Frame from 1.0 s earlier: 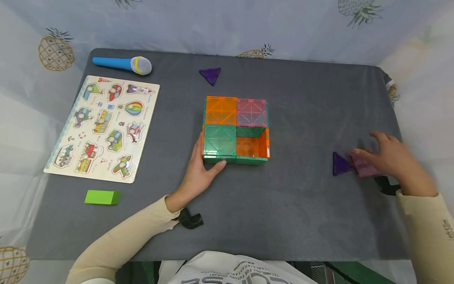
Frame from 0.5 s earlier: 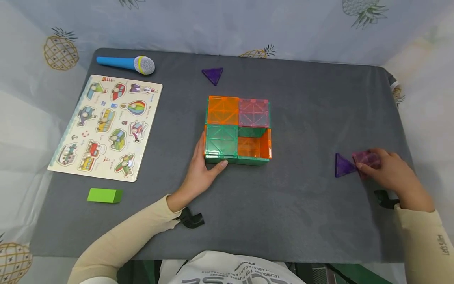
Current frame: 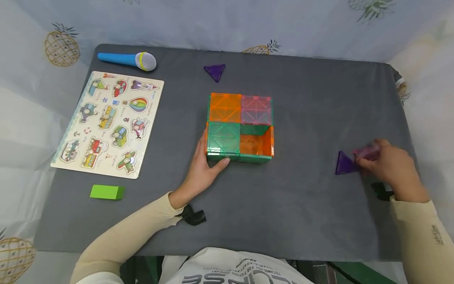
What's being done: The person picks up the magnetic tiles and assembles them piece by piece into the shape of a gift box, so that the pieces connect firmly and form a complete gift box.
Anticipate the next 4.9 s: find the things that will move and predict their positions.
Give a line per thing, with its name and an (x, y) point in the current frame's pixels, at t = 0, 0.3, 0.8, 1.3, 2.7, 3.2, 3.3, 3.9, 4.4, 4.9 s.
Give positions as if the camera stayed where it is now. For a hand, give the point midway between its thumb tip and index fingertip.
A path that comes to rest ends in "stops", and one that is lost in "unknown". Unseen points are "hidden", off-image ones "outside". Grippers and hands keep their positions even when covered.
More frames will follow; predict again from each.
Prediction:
pink square magnetic tile: (367, 154) (343, 134) (260, 141) (254, 142) (258, 144) stops
purple triangular magnetic tile: (344, 164) (344, 164) (344, 164) (344, 164) (339, 155) (276, 111) (252, 113) (226, 121) stops
right hand: (370, 148) (342, 130) (256, 144) (247, 146) (336, 159) (276, 111) (255, 113) (224, 119) (282, 122) (300, 142)

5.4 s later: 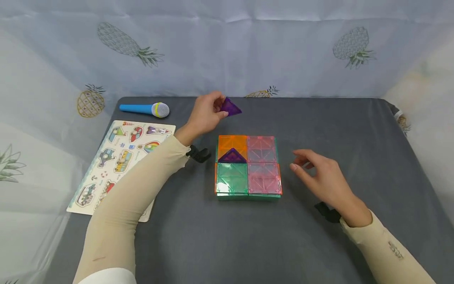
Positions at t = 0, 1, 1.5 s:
purple triangular magnetic tile: (229, 108) (265, 152) hidden
left hand: (227, 108) (216, 137) unknown
right hand: (294, 162) (270, 158) unknown

